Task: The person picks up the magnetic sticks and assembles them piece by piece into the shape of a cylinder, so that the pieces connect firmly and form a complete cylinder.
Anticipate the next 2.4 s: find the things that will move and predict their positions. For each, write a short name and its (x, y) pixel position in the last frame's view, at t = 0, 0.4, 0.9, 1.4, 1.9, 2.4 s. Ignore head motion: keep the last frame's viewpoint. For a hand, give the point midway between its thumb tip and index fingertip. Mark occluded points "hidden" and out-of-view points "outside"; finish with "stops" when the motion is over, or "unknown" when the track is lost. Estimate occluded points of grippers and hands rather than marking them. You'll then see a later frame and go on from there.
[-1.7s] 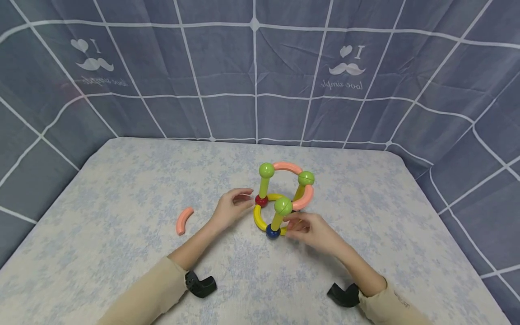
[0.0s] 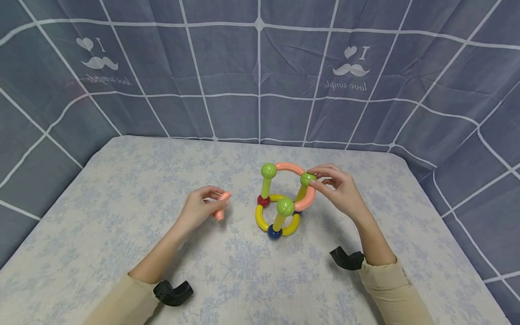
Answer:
curved pink magnetic stick: (221, 204) (250, 191) (258, 190) (263, 191) stops
left hand: (223, 198) (252, 185) (259, 179) stops

